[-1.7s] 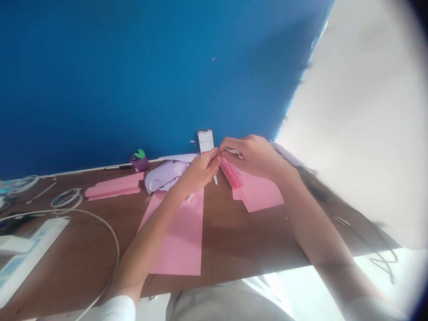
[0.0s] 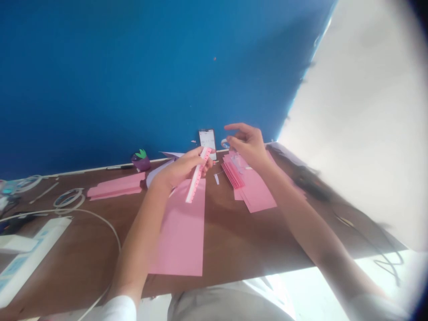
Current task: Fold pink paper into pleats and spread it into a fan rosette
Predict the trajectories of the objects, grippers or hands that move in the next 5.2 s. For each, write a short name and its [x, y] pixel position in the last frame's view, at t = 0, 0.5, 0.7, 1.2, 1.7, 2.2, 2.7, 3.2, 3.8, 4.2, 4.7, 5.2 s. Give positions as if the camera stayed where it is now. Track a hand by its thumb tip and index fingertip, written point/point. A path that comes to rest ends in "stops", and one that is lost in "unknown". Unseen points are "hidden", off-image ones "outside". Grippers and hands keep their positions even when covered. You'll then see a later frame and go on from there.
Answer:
pleated pink paper strip: [198, 175] [198, 173] [196, 174] [195, 177] [211, 163] [219, 154] [222, 169] [214, 174] [216, 187] [219, 187] [219, 193] [211, 193]
white tape roll: [227, 144] [215, 173] [212, 181] [213, 180] [213, 180] [213, 180] [213, 180] [213, 180] hidden hidden hidden hidden
left hand: [209, 162]/[215, 154] [215, 164]/[213, 171] [214, 165]/[210, 172] [216, 167]/[214, 167] [213, 168]/[217, 168] [213, 161]/[216, 161] [217, 154]/[213, 161] [211, 156]/[210, 163] [217, 171]/[216, 177] [218, 174]/[218, 179] [219, 173]/[218, 181] [217, 176]/[216, 183]
right hand: [230, 138]/[224, 131] [208, 178]/[206, 180] [210, 177]/[209, 179] [214, 161]/[213, 160] [226, 152]/[224, 148] [237, 146]/[235, 139] [223, 173]/[222, 175] [210, 164]/[215, 174] [220, 176]/[220, 178] [223, 173]/[221, 167] [222, 178]/[220, 167] [222, 182]/[216, 171]

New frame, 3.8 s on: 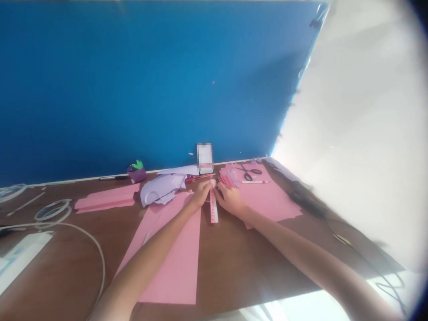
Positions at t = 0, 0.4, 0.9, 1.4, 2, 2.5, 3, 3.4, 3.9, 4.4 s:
pleated pink paper strip: [213, 202] [216, 201] [216, 208] [208, 208] [210, 210] stops
left hand: [215, 184]/[213, 190] [215, 188]/[215, 192] [217, 186]/[216, 194] [215, 190]/[213, 197] [215, 190]/[215, 197] [216, 189]/[215, 196] [216, 191]/[214, 197] [216, 192]/[216, 197] [216, 194]/[214, 199] [216, 188]/[212, 196]
right hand: [217, 190]/[217, 192] [221, 187]/[219, 180] [220, 191]/[217, 181] [219, 196]/[213, 184] [220, 195]/[214, 186] [220, 194]/[215, 184] [221, 191]/[214, 181] [221, 192]/[215, 181] [222, 193]/[216, 188] [223, 192]/[219, 189]

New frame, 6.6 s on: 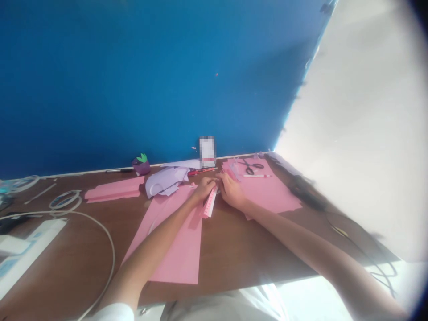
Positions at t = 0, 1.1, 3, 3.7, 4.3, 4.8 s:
pleated pink paper strip: [211, 200] [210, 183] [204, 186] [204, 183] [206, 183] [211, 179]
left hand: [216, 183]/[215, 188] [204, 170]/[206, 173] [206, 171]/[206, 173] [206, 167]/[210, 172] [208, 174]/[211, 172] [214, 172]/[216, 172]

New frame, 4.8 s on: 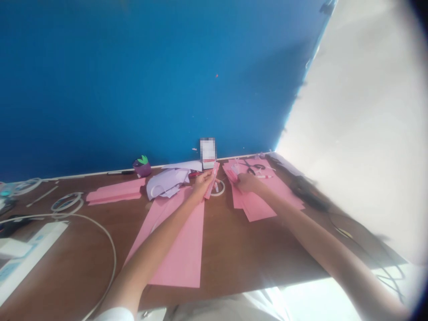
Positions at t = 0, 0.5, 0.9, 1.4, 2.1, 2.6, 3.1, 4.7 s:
pleated pink paper strip: [212, 180] [211, 175] [212, 184] [213, 179] [211, 183] [213, 188] [216, 190] [216, 183]
pleated pink paper strip: [233, 178] [236, 173] [238, 171] [235, 174] [234, 163] [220, 172] [221, 171] [234, 170]
left hand: [215, 174]/[216, 174] [211, 170]/[215, 175] [216, 175]/[212, 173] [211, 171]/[219, 173] [215, 174]/[216, 173] [221, 179]/[217, 180] [220, 181]/[220, 180] [218, 180]/[217, 178]
right hand: [236, 185]/[240, 186] [237, 180]/[238, 177] [234, 171]/[240, 175] [228, 176]/[235, 182] [232, 164]/[228, 164] [221, 174]/[221, 176] [223, 174]/[223, 177] [226, 170]/[230, 170]

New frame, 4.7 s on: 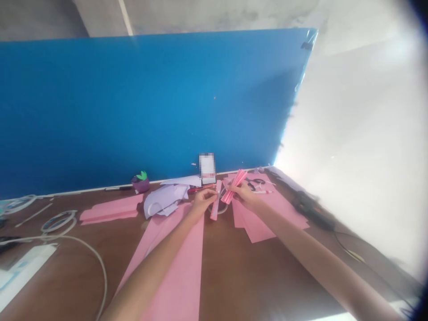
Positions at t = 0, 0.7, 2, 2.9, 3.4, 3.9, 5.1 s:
pleated pink paper strip: [234, 186] hidden [226, 196] stops

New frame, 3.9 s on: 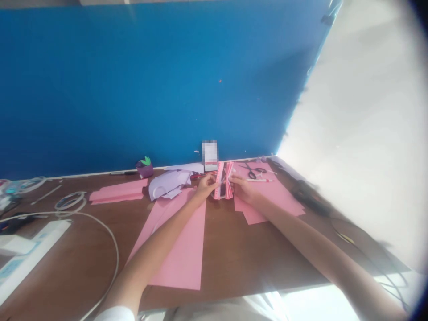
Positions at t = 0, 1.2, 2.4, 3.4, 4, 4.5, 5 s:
left hand: [220, 183]/[215, 182] [220, 184]/[213, 184] [219, 182]/[215, 178] [218, 181]/[217, 174] [218, 180]/[216, 173] [221, 182]/[220, 175] [223, 183]/[222, 177]
right hand: [229, 179]/[228, 179] [232, 180]/[232, 181] [228, 176]/[226, 174] [223, 175]/[225, 178] [225, 172]/[226, 174] [219, 176]/[219, 174] [219, 176]/[218, 174]

